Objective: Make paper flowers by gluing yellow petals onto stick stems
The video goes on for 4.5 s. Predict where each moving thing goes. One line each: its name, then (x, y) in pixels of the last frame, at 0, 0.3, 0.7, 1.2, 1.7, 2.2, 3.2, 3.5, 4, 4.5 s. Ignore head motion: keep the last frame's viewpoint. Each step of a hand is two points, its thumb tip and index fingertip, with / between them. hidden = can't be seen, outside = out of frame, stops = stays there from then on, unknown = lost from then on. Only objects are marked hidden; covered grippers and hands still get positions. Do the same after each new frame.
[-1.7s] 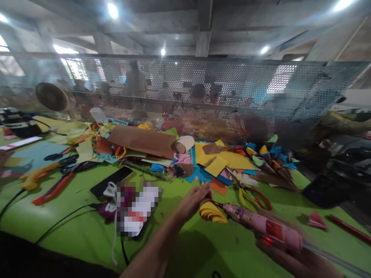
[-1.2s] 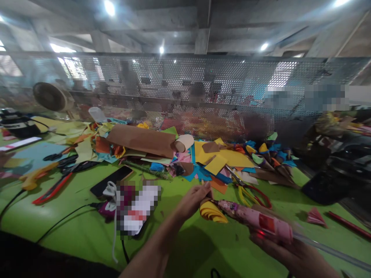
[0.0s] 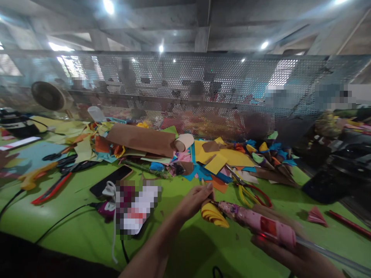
pink hot glue gun: (264, 225) (269, 227) (269, 227) (269, 231) (270, 232) (268, 228) stops
right hand: (253, 236)/(246, 214) (256, 237)/(250, 214) (256, 237)/(248, 222) (253, 234)/(253, 241) (257, 236)/(258, 243) (255, 237)/(255, 238) (254, 235)/(257, 242) (254, 234)/(254, 237) stops

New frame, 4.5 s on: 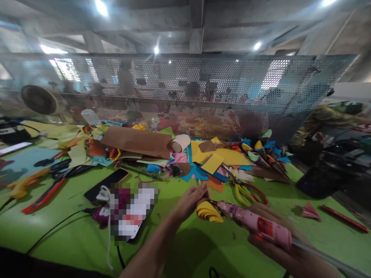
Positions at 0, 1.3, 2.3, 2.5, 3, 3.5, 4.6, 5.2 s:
pink hot glue gun: (261, 225) hidden (242, 226) stops
brown paper cone with yellow petals: (208, 210) (208, 204) (213, 212) (213, 212) (213, 210) (217, 210) (217, 214) (217, 213)
left hand: (206, 182)/(209, 203) (206, 181)/(209, 197) (218, 196)/(210, 206) (219, 197)/(210, 207) (216, 191)/(214, 203) (217, 193)/(210, 202) (219, 196)/(211, 205) (218, 196)/(222, 203)

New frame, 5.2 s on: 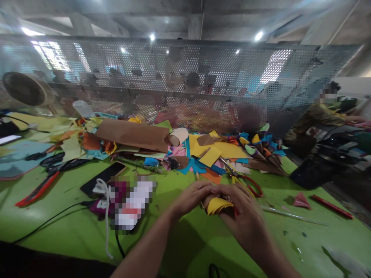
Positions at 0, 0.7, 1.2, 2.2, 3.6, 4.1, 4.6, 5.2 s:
brown paper cone with yellow petals: (215, 204) (216, 204) (218, 198) (199, 171) (208, 178) (203, 170) (204, 172) (201, 169)
left hand: (216, 187)/(219, 194) (215, 185)/(221, 192) (213, 180)/(215, 192) (207, 187)/(204, 177) (219, 191)/(212, 186) (209, 180)/(203, 168) (210, 183)/(203, 175) (208, 180)/(199, 174)
right hand: (221, 202)/(214, 193) (222, 204)/(213, 191) (223, 199)/(219, 182) (250, 172)/(250, 169) (241, 183)/(233, 182) (239, 180)/(234, 177) (228, 191)/(221, 184) (237, 192)/(233, 190)

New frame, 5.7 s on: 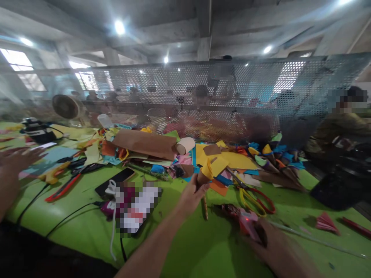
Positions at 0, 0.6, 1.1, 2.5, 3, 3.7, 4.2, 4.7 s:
pink hot glue gun: (247, 222) (280, 214) (272, 208) (271, 207) (271, 207) (248, 226) (245, 232) (245, 232)
brown paper cone with yellow petals: (206, 174) (209, 176) (214, 179) (215, 181) (215, 181) (209, 175) (213, 179) (216, 182)
left hand: (209, 183)/(206, 179) (213, 187)/(211, 181) (216, 191)/(213, 186) (217, 193)/(217, 186) (218, 193)/(218, 187) (208, 184)/(210, 178) (211, 187)/(215, 183) (213, 190)/(217, 186)
right hand: (248, 233)/(254, 235) (275, 234)/(268, 220) (260, 216)/(255, 217) (255, 213)/(259, 220) (254, 214)/(262, 229) (247, 227)/(258, 248) (243, 195)/(235, 192) (228, 188)/(224, 187)

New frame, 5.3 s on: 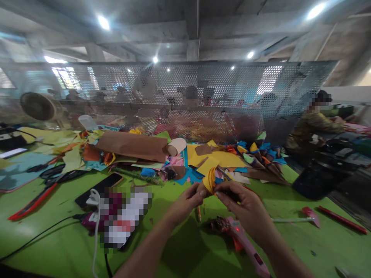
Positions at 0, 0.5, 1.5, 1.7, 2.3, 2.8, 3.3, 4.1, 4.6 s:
pink hot glue gun: (237, 231) (237, 231) (237, 231) (237, 231) (237, 231) (237, 231) (237, 231) (236, 230) (252, 223)
brown paper cone with yellow petals: (209, 183) (209, 183) (209, 182) (205, 179) (193, 171) (184, 163) (184, 167) (190, 172) (190, 172)
left hand: (206, 191)/(208, 185) (206, 191)/(209, 187) (207, 193)/(206, 189) (209, 196)/(203, 187) (193, 183)/(199, 181) (187, 179)/(189, 175) (186, 178)/(186, 176) (191, 181)/(188, 181) (190, 182)/(187, 181)
right hand: (217, 192)/(214, 192) (216, 193)/(213, 194) (217, 192)/(215, 192) (220, 191)/(218, 189) (232, 189)/(228, 186) (238, 183)/(234, 181) (239, 181)/(235, 181) (241, 235)/(249, 245) (264, 244)/(266, 245)

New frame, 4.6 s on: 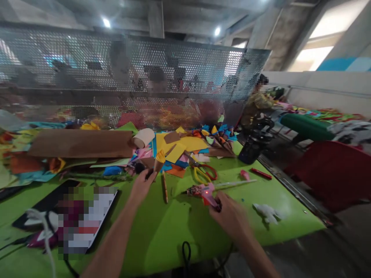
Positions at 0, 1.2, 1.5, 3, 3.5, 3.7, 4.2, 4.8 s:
pink hot glue gun: (206, 193) (231, 191) stops
brown paper cone with yellow petals: (158, 162) (153, 165) (155, 164) (169, 189) stops
thin yellow-brown stick: (165, 187) (166, 185) (168, 168) (162, 170) (162, 170) (162, 170) (162, 170) hidden
brown paper cone with black petals: (140, 168) (140, 168) (140, 168) (140, 168) (139, 167) (140, 167) (151, 160) (165, 166)
left hand: (157, 172)/(156, 171) (154, 173)/(156, 177) (157, 172)/(160, 176) (155, 178)/(154, 186) (142, 166)/(136, 163) (142, 170)/(140, 163) (149, 166)/(148, 163) (161, 173)/(158, 166)
right hand: (214, 205)/(215, 205) (180, 192)/(180, 192) (174, 169)/(176, 170) unknown

